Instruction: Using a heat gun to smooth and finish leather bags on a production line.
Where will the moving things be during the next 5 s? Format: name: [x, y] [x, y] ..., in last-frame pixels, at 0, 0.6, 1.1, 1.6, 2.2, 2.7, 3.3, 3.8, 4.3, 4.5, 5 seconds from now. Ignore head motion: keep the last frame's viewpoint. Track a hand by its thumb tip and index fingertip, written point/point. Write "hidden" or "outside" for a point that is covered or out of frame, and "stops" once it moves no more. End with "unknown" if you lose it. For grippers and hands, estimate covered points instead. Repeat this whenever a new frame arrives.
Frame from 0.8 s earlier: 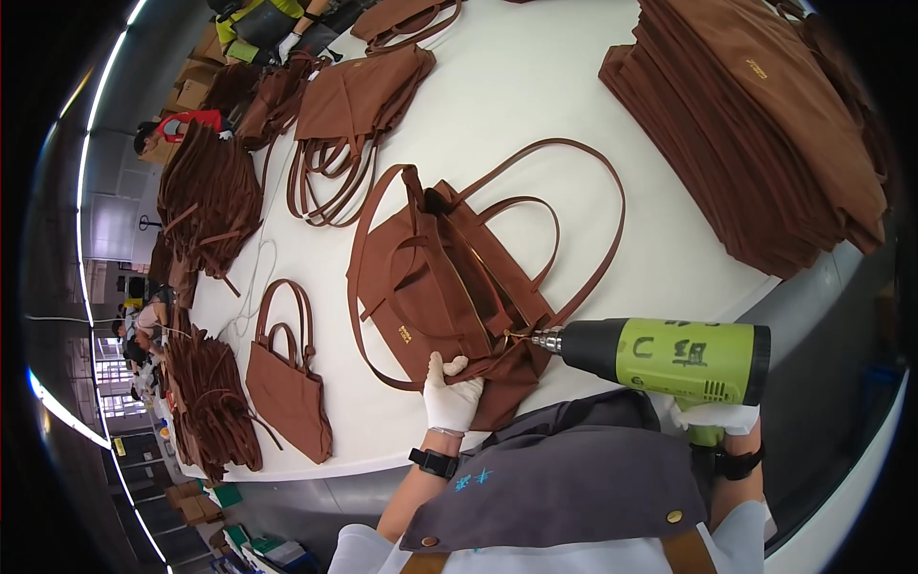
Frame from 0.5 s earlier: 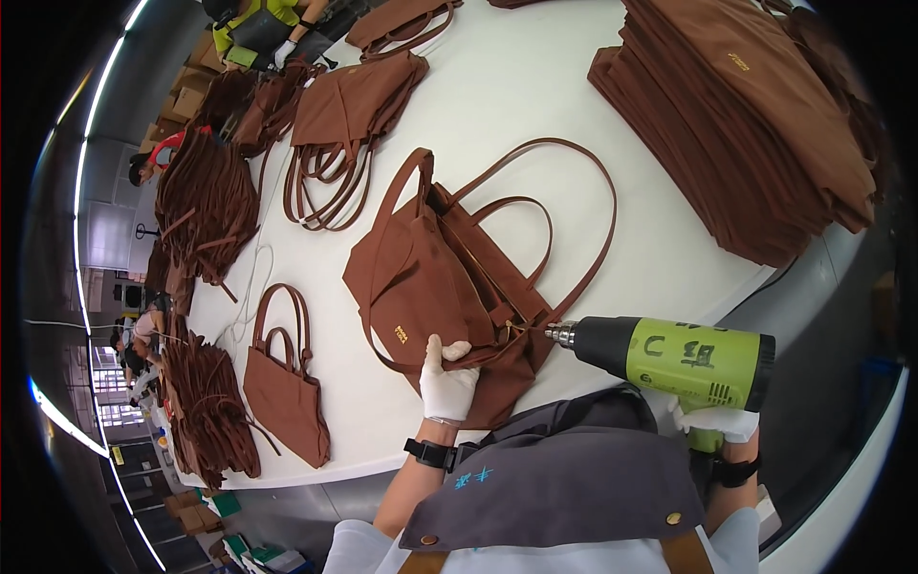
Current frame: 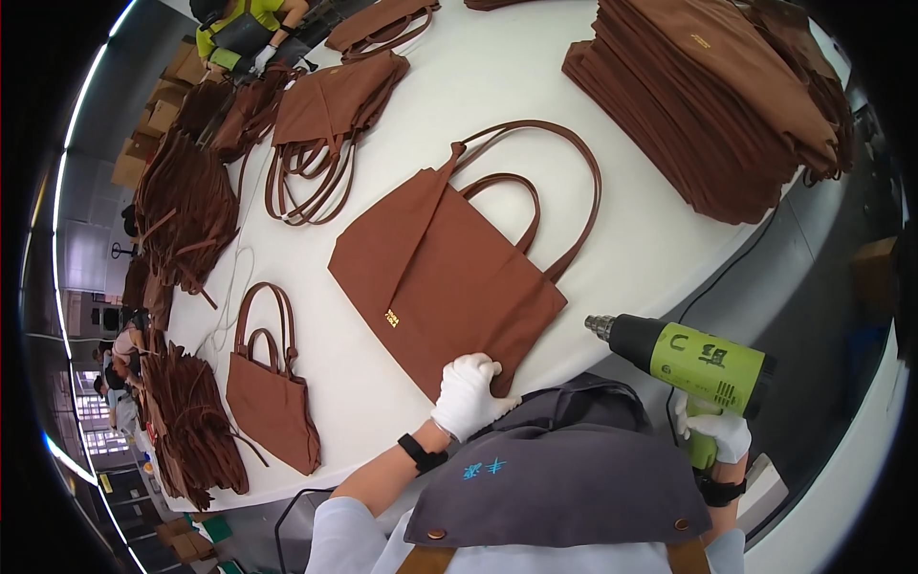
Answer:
brown leather tote bag: [445, 284] [443, 280] [443, 277] [442, 277] [444, 279] [444, 279] [444, 279] [448, 278] [445, 281] [442, 283] [465, 276]
green and black heat gun: [691, 363] [636, 425] [605, 420] [588, 427] [609, 397] [633, 380] [594, 432] [610, 413] [660, 421] [646, 387] [611, 357]
left hand: [512, 394]/[494, 368] [486, 311]/[482, 317] [489, 307]/[487, 312] [492, 308]/[485, 316] [492, 313]/[487, 318] [497, 314]/[486, 322] [499, 317]/[493, 325] [502, 314]/[508, 318] [553, 377]/[559, 343] [555, 411]/[563, 396] [375, 233]/[352, 218]
right hand: [687, 422]/[684, 406] [619, 485]/[625, 454] [580, 472]/[587, 444] [575, 478]/[583, 446] [583, 457]/[589, 430] [607, 438]/[611, 421] [590, 480]/[593, 447] [594, 466]/[596, 441] [637, 478]/[646, 445] [628, 457]/[635, 419] [600, 428]/[605, 389]

